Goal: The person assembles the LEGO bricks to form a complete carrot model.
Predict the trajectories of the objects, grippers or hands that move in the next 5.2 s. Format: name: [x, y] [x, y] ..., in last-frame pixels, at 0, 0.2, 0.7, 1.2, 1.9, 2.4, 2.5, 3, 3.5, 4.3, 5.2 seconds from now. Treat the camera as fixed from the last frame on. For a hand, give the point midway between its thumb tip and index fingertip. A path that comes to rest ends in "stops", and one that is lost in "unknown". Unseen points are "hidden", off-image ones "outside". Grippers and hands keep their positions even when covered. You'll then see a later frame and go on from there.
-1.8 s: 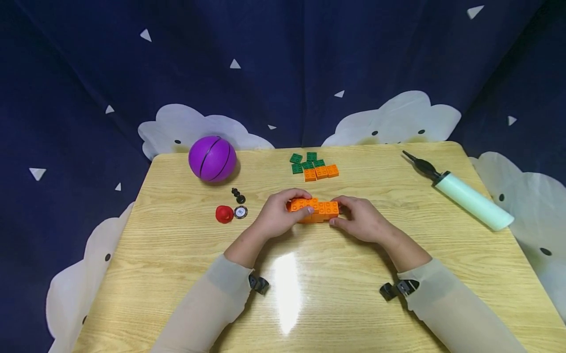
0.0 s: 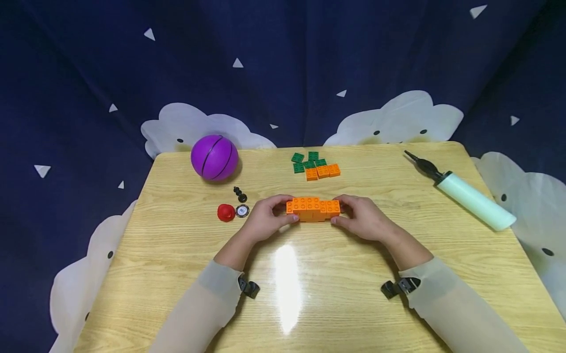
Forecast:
orange square LEGO brick: [334, 170] [334, 170] [334, 170] [334, 170] [334, 170] [334, 170] [334, 169] [335, 173] [336, 179] [335, 188] [334, 192]
right hand: [333, 211] [333, 212] [338, 206] [341, 193] [341, 176] [338, 169] [337, 169] [337, 173] [339, 178] [337, 186] [336, 191]

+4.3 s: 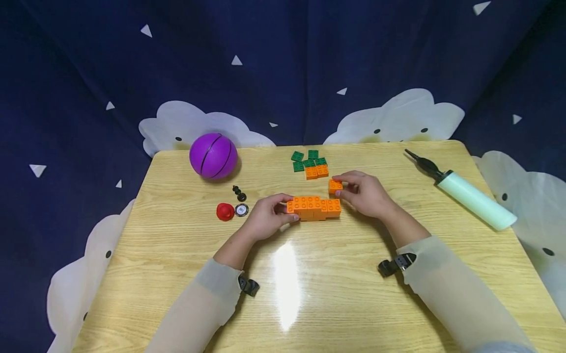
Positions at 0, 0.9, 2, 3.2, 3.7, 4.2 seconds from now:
orange square LEGO brick: [335, 187] [334, 191] [330, 201] stops
right hand: [337, 185] [336, 190] [330, 202] [330, 204] [332, 194] [330, 179]

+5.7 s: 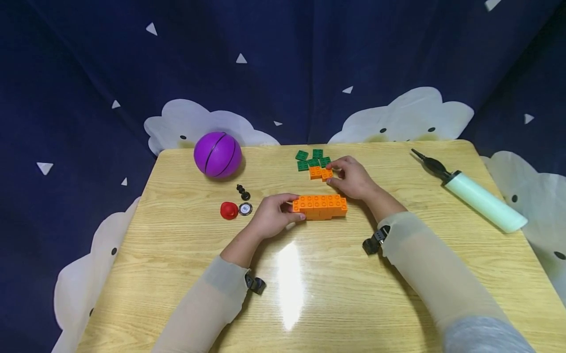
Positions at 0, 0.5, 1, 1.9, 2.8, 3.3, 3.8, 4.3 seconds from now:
orange square LEGO brick: [327, 174] [332, 179] [335, 180] [336, 184] [335, 184] [330, 191] [328, 196] [328, 198]
right hand: [330, 174] [335, 178] [338, 179] [338, 182] [336, 183] [331, 190] [329, 196] [329, 198]

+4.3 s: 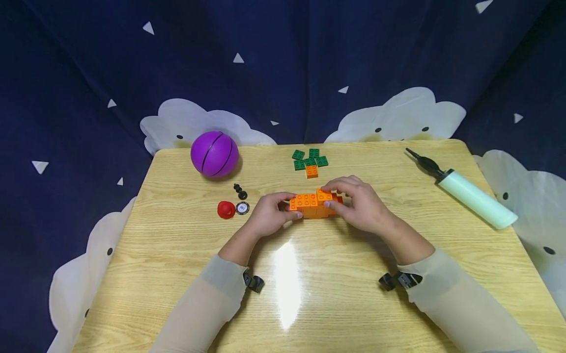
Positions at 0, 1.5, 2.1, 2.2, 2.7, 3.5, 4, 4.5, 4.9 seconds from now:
left hand: [302, 206] [302, 206] [301, 206] [301, 206] [292, 208] [295, 185] [303, 179] [309, 174] [313, 172]
right hand: [325, 197] [334, 203] [338, 206] stops

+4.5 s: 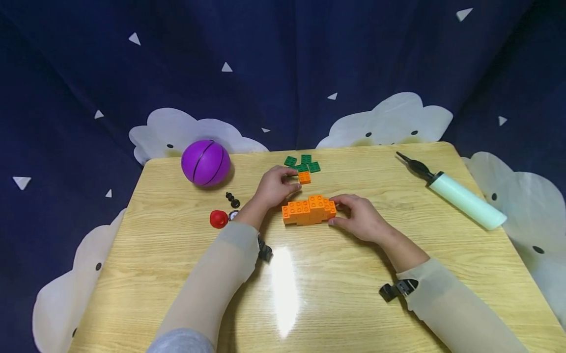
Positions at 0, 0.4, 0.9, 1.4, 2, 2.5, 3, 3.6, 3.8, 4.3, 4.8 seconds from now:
orange square LEGO brick: [304, 177] [305, 178] [304, 178] [302, 180] [296, 182] [294, 183] [295, 184] [296, 191] [298, 195] [300, 202] [302, 203]
left hand: [301, 180] [305, 177] [306, 178] [304, 179] [298, 181] [296, 183] [297, 184] [299, 190] [301, 194] [303, 201] [305, 203]

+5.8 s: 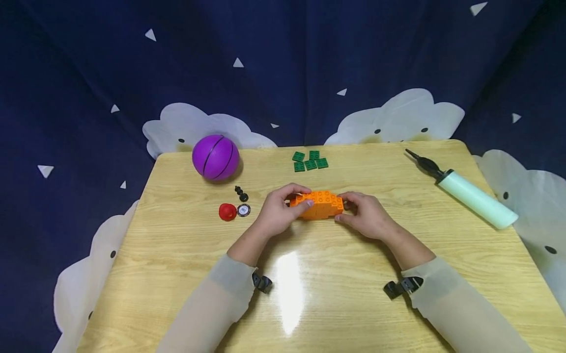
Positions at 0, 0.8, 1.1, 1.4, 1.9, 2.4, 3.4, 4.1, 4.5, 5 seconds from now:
green square LEGO brick: [299, 167] [299, 167] [299, 167] [299, 167] [299, 167] [299, 167] [299, 166] [299, 173] [298, 177] [298, 180]
left hand: [314, 198] [313, 197] [310, 193] [305, 182] [301, 173] [301, 173] [301, 167] [300, 175] [300, 178] [300, 180]

